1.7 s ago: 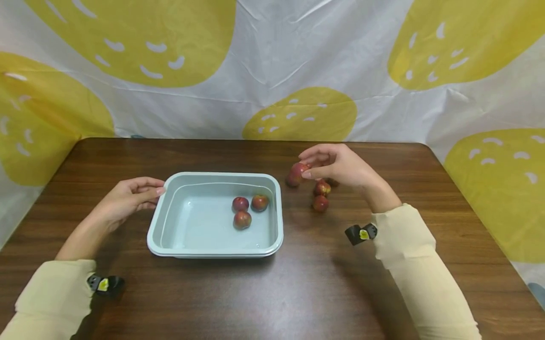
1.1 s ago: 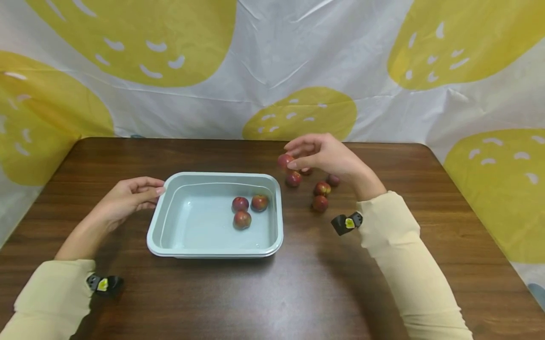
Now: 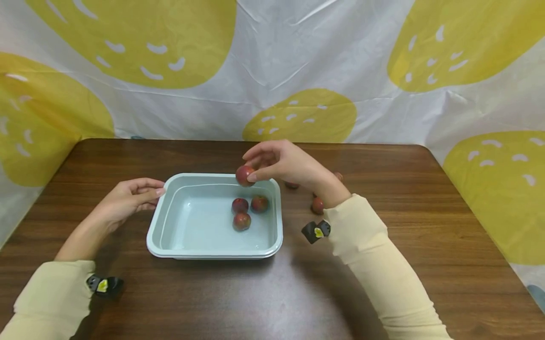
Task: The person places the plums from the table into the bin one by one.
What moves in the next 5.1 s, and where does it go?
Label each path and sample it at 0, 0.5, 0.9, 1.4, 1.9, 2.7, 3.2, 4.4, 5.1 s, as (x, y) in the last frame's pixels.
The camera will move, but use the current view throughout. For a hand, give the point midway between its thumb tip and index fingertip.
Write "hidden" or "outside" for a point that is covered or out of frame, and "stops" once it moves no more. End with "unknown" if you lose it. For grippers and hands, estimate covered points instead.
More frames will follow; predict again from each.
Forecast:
red plum: (245, 176) (236, 230) stops
right hand: (251, 170) (248, 176) (252, 175) (261, 171) (272, 167) (302, 162) (327, 162) (342, 170) (337, 174)

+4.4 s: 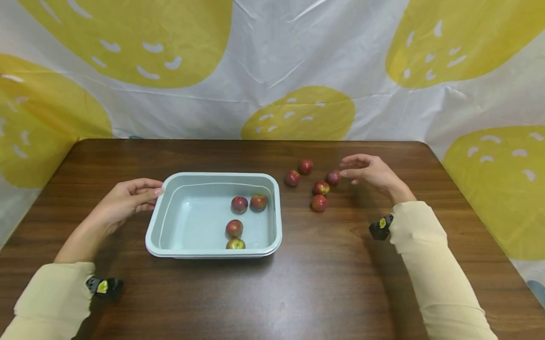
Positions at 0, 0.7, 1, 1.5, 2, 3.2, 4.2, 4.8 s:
purplish red plum: (333, 178) (333, 178) (333, 177) (334, 177) (339, 174) (332, 156) (318, 151) (300, 151)
right hand: (340, 168) (336, 172) (336, 173) (337, 172) (341, 169) (334, 152) (321, 147) (304, 148)

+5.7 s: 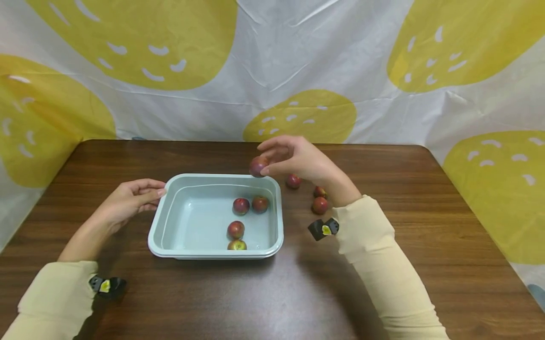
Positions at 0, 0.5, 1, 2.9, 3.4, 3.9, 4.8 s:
purplish red plum: (259, 167) (249, 175) (262, 219) stops
right hand: (264, 162) (255, 169) (259, 168) (329, 159) (331, 170) (329, 178) (327, 183)

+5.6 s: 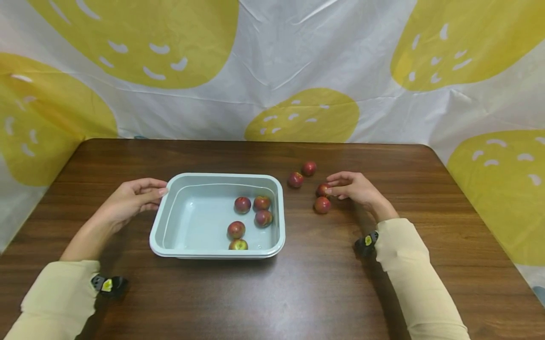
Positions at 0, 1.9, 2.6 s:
red plum with yellow patch: (324, 191) (332, 173) (328, 163)
right hand: (327, 185) (333, 169) (330, 158)

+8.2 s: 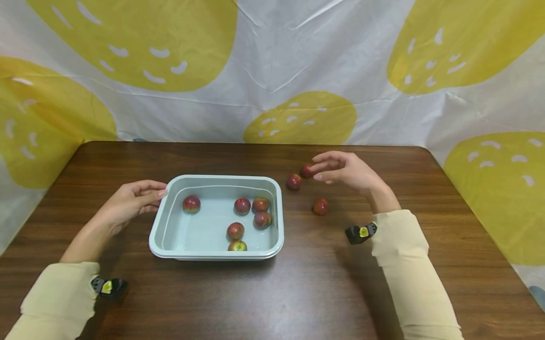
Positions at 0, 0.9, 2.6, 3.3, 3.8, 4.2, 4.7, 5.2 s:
red plum: (320, 206) (320, 206) (320, 206) (319, 206) (320, 204) (321, 202) (323, 193) (325, 181)
right hand: (315, 169) (322, 185) (323, 196) (322, 195) (323, 194) (324, 193) (325, 184) (326, 174)

